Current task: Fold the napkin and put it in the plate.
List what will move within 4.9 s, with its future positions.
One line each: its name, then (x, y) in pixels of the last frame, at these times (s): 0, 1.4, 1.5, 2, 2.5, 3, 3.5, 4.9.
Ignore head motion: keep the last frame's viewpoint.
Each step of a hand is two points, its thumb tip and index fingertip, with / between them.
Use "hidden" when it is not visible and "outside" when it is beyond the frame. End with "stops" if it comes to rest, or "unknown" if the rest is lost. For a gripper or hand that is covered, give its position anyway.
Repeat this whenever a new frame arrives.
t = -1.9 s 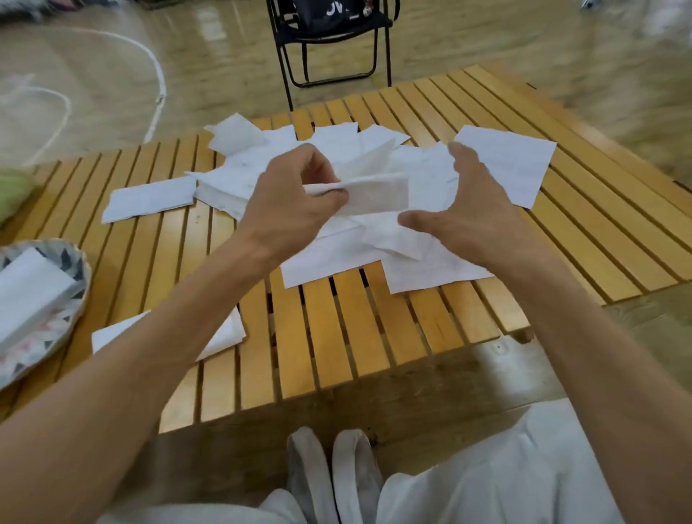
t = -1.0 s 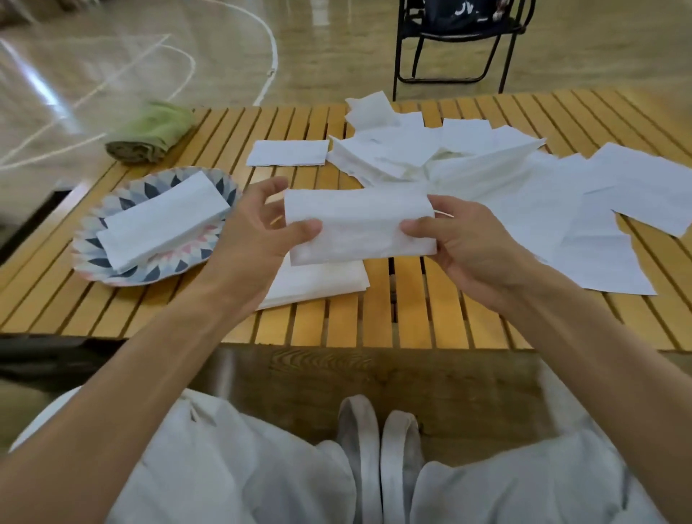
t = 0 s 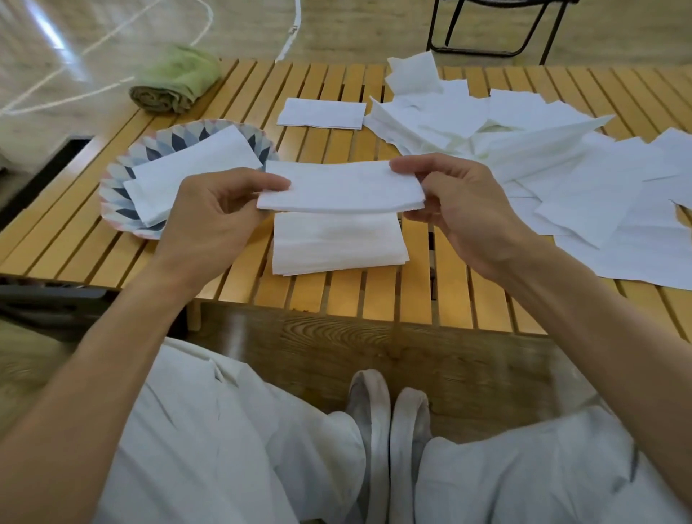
white paper napkin: (341, 187) (339, 234) (338, 236) (346, 246) stops
white paper napkin: (541, 144) (541, 144) (541, 144) (541, 144) (527, 149) (555, 119) (449, 166) (438, 206)
left hand: (271, 194)/(288, 178) (316, 247)/(323, 218) (322, 253)/(336, 226) (428, 206)/(438, 185) (508, 167)/(503, 161) (539, 73)/(534, 81) (421, 97)/(432, 97) (426, 165)/(428, 168)
right hand: (425, 184)/(392, 171) (365, 234)/(360, 210) (361, 245)/(355, 222) (454, 207)/(449, 188) (536, 190)/(534, 172) (568, 163)/(615, 124) (527, 137)/(517, 153) (501, 163)/(477, 164)

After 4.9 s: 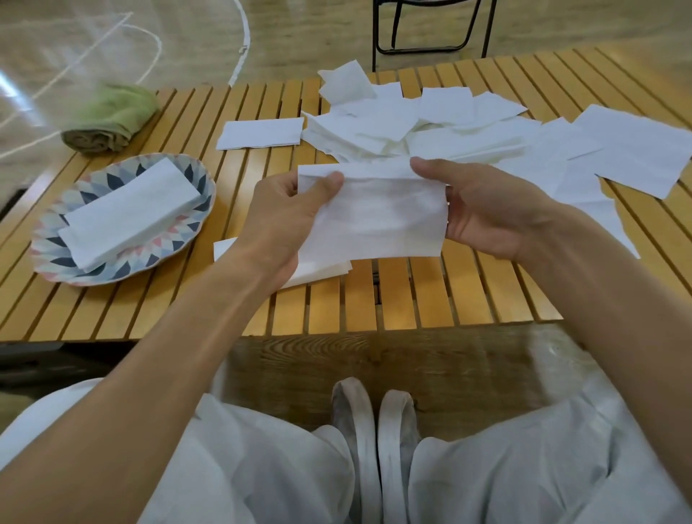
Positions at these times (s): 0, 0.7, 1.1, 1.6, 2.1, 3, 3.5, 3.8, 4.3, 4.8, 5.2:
white paper napkin: (373, 211) (340, 183) (297, 211) (275, 248) (281, 250) (292, 254) (291, 254) (292, 255) (284, 256) (257, 236) (127, 189)
stack of folded white napkins: hidden hidden hidden hidden hidden hidden hidden hidden (293, 273) (276, 246) (156, 200)
left hand: (340, 177)/(346, 178) (272, 182)/(295, 172) (250, 205)/(259, 182) (236, 242)/(232, 211) (249, 240)/(242, 210) (287, 264)/(287, 223) (308, 291)/(288, 213) (309, 291)/(290, 214) (262, 260)/(260, 240) (214, 238)/(201, 212) (86, 199)/(60, 182)
right hand: (412, 164)/(395, 167) (415, 179)/(395, 174) (352, 193)/(358, 177) (318, 244)/(321, 209) (311, 246)/(319, 210) (297, 262)/(298, 223) (296, 276)/(289, 206) (295, 272)/(293, 207) (303, 263)/(311, 197) (300, 224)/(297, 220) (177, 161)/(182, 162)

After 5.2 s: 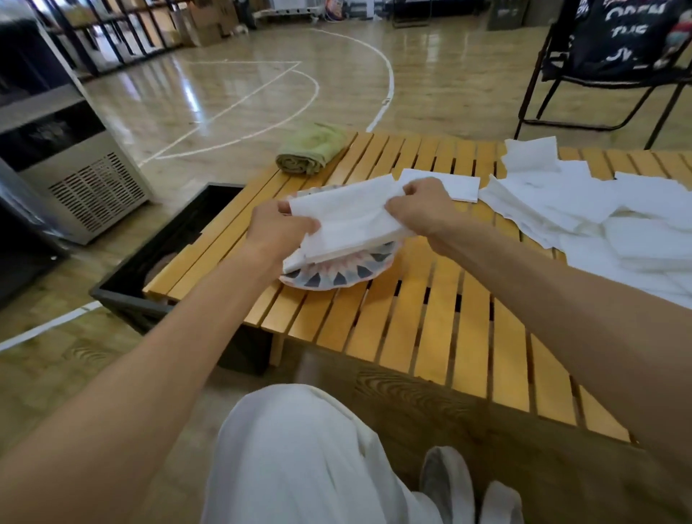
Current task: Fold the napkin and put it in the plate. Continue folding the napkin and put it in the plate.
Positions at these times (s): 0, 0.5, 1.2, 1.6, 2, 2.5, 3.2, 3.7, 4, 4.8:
white paper napkin: (348, 216) (319, 223) (314, 223) (318, 227) (319, 233) stops
stack of folded white napkins: (348, 227) (324, 234) (319, 234) (323, 238) (329, 237) (329, 237) hidden hidden hidden hidden
white paper napkin: (654, 240) (654, 240) (654, 240) (654, 240) (654, 240) (654, 240) (654, 240) (654, 240) (675, 243) (690, 227)
left hand: (318, 218)/(299, 199) (289, 229)/(273, 211) (283, 227)/(265, 204) (297, 228)/(285, 191) (320, 237)/(312, 212) (325, 235)/(312, 207) (611, 294)/(607, 275) (655, 257)/(636, 264) (659, 254)/(646, 251) (645, 226)/(632, 235)
right hand: (392, 202)/(394, 203) (354, 202)/(361, 196) (350, 198)/(354, 191) (343, 200)/(349, 184) (326, 222)/(328, 202) (369, 230)/(371, 202) (679, 317)/(673, 299) (671, 292)/(670, 269) (666, 298)/(666, 287) (667, 295)/(669, 279)

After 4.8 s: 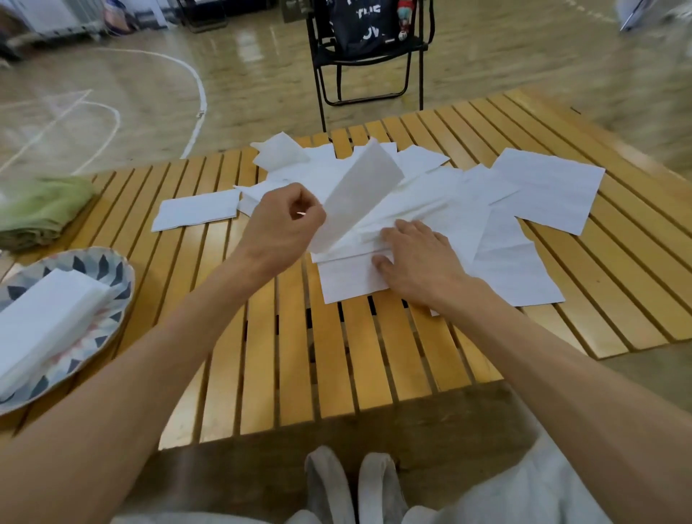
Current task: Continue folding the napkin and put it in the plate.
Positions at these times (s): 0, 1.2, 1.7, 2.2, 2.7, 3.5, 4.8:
white paper napkin: (355, 197) (223, 318) (172, 343) (172, 343) (172, 343) hidden hidden
white paper napkin: (405, 211) (398, 201) (300, 257) (222, 284) (200, 310) (198, 326) (184, 332)
white paper napkin: hidden hidden hidden (380, 217) (380, 217) (380, 217) (407, 213)
left hand: (321, 208)/(320, 218) (209, 322)/(223, 303) (240, 317)/(213, 263) (178, 286)/(185, 280) (139, 312)/(175, 304) (168, 342)/(181, 320) (222, 340)/(240, 313)
right hand: (379, 253)/(386, 236) (374, 235)/(386, 211) (343, 243)/(324, 244) (283, 271)/(274, 268) (293, 292)/(258, 284) (278, 305)/(249, 303) (388, 227)/(381, 221)

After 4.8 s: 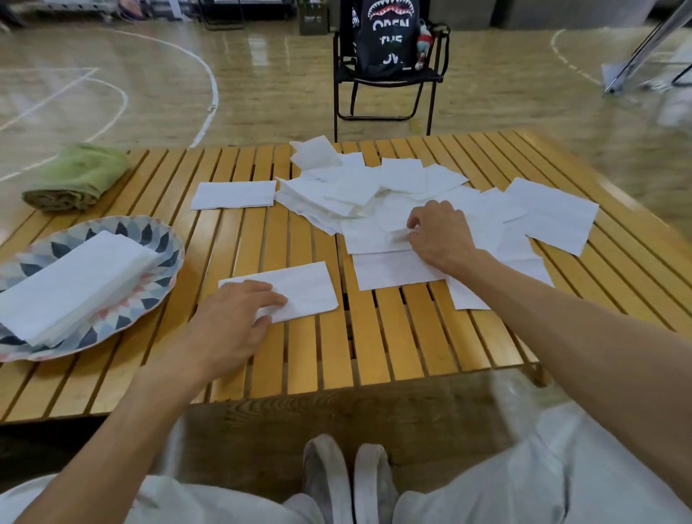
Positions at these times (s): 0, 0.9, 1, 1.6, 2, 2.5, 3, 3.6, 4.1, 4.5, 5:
white paper napkin: (438, 219) (350, 278) (348, 281) (348, 283) (346, 282) (317, 264) (282, 267) (276, 289) (273, 289) (277, 290) (296, 302)
left hand: (271, 311)/(287, 289) (296, 291)/(298, 303) (304, 294)/(303, 307) (309, 303)/(311, 305) (329, 310)/(326, 303) (268, 253)/(267, 250) (244, 296)/(244, 291) (237, 321)/(239, 318) (240, 312)/(243, 299) (262, 310)/(267, 280) (273, 290)/(273, 268)
right hand: (418, 230)/(411, 225) (399, 267)/(401, 259) (402, 273)/(408, 264) (395, 291)/(384, 280) (388, 286)/(386, 287) (370, 251)/(368, 239) (339, 282)/(329, 269) (327, 300)/(318, 303) (319, 299)/(306, 277) (314, 303)/(306, 275) (321, 292)/(317, 271)

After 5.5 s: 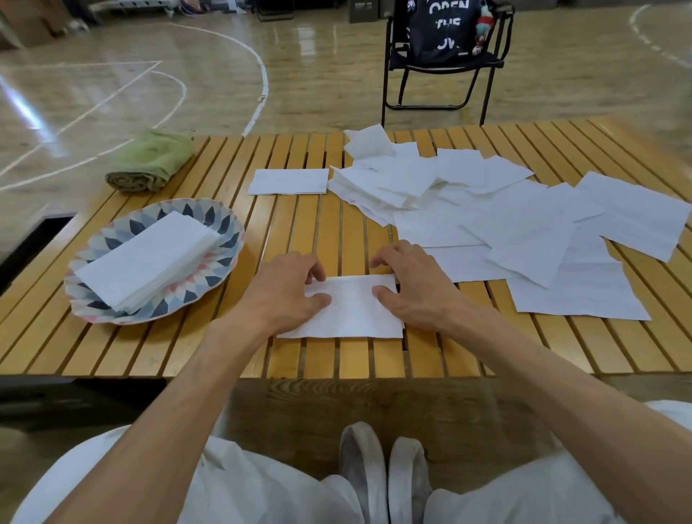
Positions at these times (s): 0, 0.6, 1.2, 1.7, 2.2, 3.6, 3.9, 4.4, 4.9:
white paper napkin: (526, 238) (526, 238) (526, 238) (526, 238) (526, 238) (422, 274) (428, 258) (364, 270) (351, 298)
left hand: (332, 295)/(326, 278) (325, 285)/(321, 285) (317, 278)/(317, 278) (325, 278)/(326, 248) (364, 310)/(354, 264) (387, 280)/(384, 234) (372, 269)/(370, 267) (333, 248)/(327, 241) (316, 278)/(314, 247)
right hand: (374, 285)/(371, 266) (374, 283)/(376, 283) (377, 271)/(376, 273) (378, 273)/(372, 249) (412, 268)/(405, 247) (431, 254)/(428, 268) (453, 225)/(422, 237) (432, 214)/(403, 239) (390, 278)/(398, 257)

